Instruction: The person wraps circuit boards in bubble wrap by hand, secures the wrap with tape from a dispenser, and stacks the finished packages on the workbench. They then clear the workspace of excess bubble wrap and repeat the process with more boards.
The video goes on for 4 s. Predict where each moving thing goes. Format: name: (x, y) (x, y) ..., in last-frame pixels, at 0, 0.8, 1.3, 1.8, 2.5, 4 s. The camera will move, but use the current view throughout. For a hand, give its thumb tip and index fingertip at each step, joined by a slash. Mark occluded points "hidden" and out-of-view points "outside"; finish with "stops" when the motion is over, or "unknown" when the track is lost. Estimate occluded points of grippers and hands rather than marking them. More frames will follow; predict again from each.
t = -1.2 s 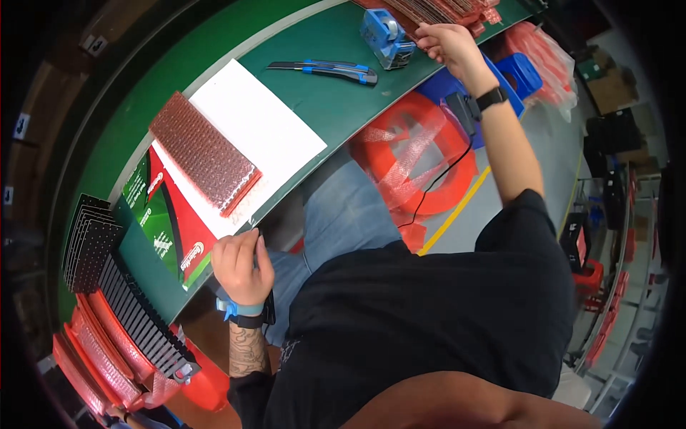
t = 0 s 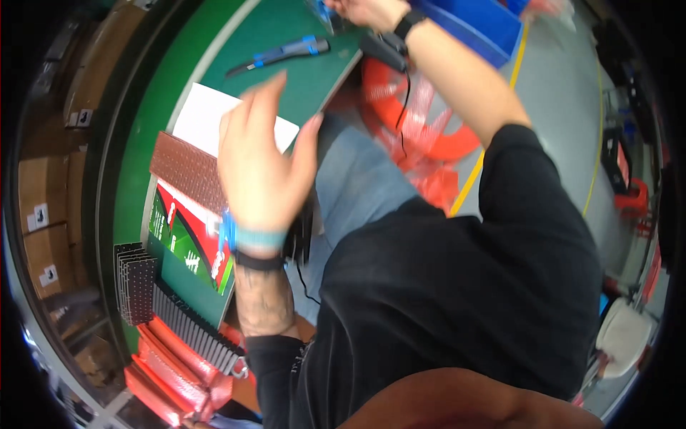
strip of clear tape: hidden (342, 5) (335, 4) (342, 3) (296, 67) hidden
left hand: (308, 121)/(286, 83) (337, 20)/outside (337, 24)/outside (346, 13)/outside (275, 198)/(255, 187) (263, 198)/(259, 199)
right hand: outside (344, 2)/(352, 14) (339, 1)/(349, 18) (344, 5)/(348, 17) (301, 73)/(297, 71) (229, 173)/(206, 138)

